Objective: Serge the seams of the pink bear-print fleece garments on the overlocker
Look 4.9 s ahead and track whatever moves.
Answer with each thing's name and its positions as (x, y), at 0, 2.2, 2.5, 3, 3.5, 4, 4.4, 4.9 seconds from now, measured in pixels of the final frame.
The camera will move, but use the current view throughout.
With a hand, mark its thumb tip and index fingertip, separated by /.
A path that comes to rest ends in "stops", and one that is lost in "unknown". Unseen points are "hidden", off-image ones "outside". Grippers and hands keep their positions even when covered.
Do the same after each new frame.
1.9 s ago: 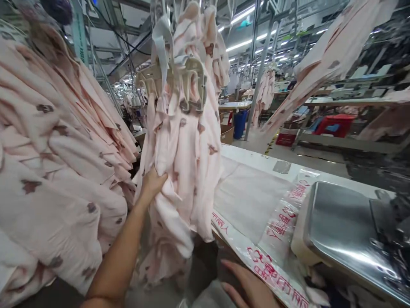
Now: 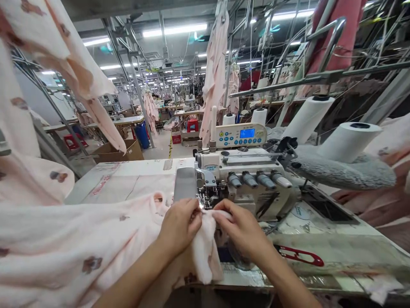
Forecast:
pink bear-print fleece garment: (90, 248) (98, 241) (97, 242) (92, 250) (96, 251) (100, 250) (97, 245) (97, 249)
left hand: (196, 212)/(198, 217) (211, 226)/(216, 211) (206, 259)/(215, 237) (201, 268)/(213, 263) (209, 284)/(219, 274) (221, 277)/(223, 248) (189, 256)/(211, 237) (188, 235)/(203, 214)
right hand: (216, 213)/(215, 218) (215, 235)/(217, 214) (219, 228)/(219, 213) (211, 272)/(211, 274) (232, 269)/(223, 255) (235, 270)/(225, 264) (232, 257)/(222, 248) (225, 233)/(217, 226)

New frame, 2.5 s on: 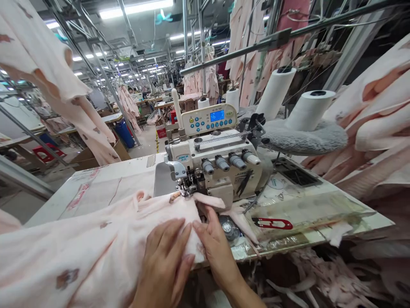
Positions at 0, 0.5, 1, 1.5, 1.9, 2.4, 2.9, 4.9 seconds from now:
pink bear-print fleece garment: (83, 257) (79, 266) (83, 266) (87, 264) (84, 260) (86, 263) (77, 251) outside
left hand: (185, 251)/(192, 227) (178, 263)/(189, 255) (185, 276)/(195, 264) (198, 266)/(199, 237) (168, 252)/(189, 228) (167, 231)/(181, 206) (169, 192)/(178, 184) outside
right hand: (195, 218)/(198, 202) (189, 263)/(192, 263) (210, 254)/(200, 243) (213, 254)/(203, 252) (210, 243)/(199, 237) (201, 221)/(194, 216) (198, 218)/(193, 215) outside

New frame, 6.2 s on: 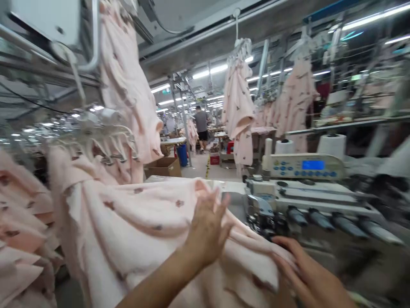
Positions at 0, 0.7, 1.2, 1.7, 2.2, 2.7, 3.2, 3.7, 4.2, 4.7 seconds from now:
pink bear-print fleece garment: (147, 235) (162, 237) (177, 236) (173, 238) (176, 242) (175, 237) (180, 240) (170, 245) (167, 241) (161, 235)
left hand: (226, 215)/(226, 195) (250, 238)/(256, 242) (251, 236)/(255, 239) (251, 254)/(256, 242) outside (274, 267)/(270, 244) outside/(277, 300) outside (240, 222)/(240, 220) (236, 204)/(235, 203)
right hand: (274, 258)/(269, 245) (276, 241)/(277, 253) (280, 241)/(278, 247) (296, 271)/(299, 254) (280, 277)/(278, 298) (279, 273)/(273, 284) outside/(266, 288) outside/(277, 300) (301, 300)/(283, 292) (282, 255)/(273, 250)

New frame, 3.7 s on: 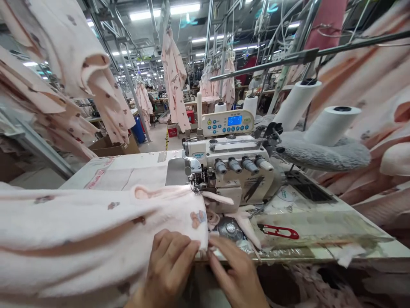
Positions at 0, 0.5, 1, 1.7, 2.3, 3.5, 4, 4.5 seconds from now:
pink bear-print fleece garment: (90, 240) (96, 230) (93, 226) (38, 251) outside (98, 71) stops
pink bear-print fleece garment: hidden hidden hidden hidden hidden outside outside (63, 267)
left hand: (191, 253)/(199, 248) (180, 186)/(181, 183) (179, 169)/(178, 169) (146, 204)/(149, 204) (102, 234)/(107, 225) outside (111, 248)/(127, 229) (98, 162)/(102, 169)
right hand: (212, 251)/(201, 238) (216, 230)/(205, 231) (208, 202)/(202, 200) (192, 233)/(188, 228) (221, 249)/(222, 225) unknown

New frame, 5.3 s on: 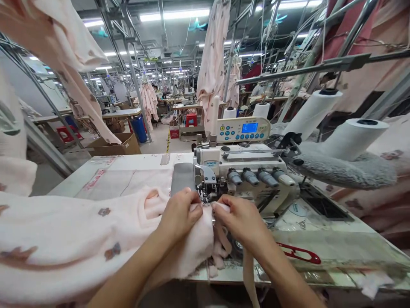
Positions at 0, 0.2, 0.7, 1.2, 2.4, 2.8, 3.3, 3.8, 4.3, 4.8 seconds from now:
pink bear-print fleece garment: (90, 240) (93, 244) (92, 245) (94, 239) (91, 247) (92, 246) (91, 238) (88, 232) (67, 237) (82, 257)
left hand: (195, 207)/(199, 211) (195, 206)/(198, 210) (196, 201)/(196, 207) (196, 201)/(195, 205) (207, 268)/(216, 268) (206, 267)/(215, 266) (187, 191)/(187, 189) (187, 171)/(184, 166) (152, 202)/(147, 193) (181, 253)/(181, 236)
right hand: (216, 204)/(220, 217) (217, 202)/(219, 215) (226, 229)/(222, 223) (215, 228)/(222, 247) (211, 265)/(209, 275) (230, 265)/(220, 251) (225, 241)/(217, 239) (218, 222)/(213, 218) (196, 246)/(192, 246) (236, 252)/(229, 235)

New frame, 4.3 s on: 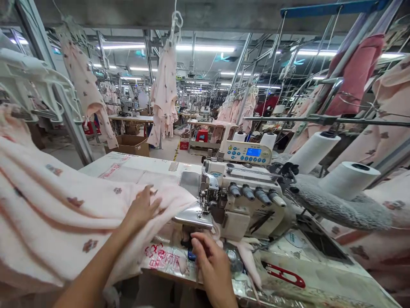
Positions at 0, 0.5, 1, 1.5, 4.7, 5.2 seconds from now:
pink bear-print fleece garment: (77, 214) (89, 230) outside stops
left hand: (160, 197)/(157, 188) (181, 237)/(183, 225) unknown
right hand: (193, 239)/(188, 240) (226, 254)/(222, 240) unknown

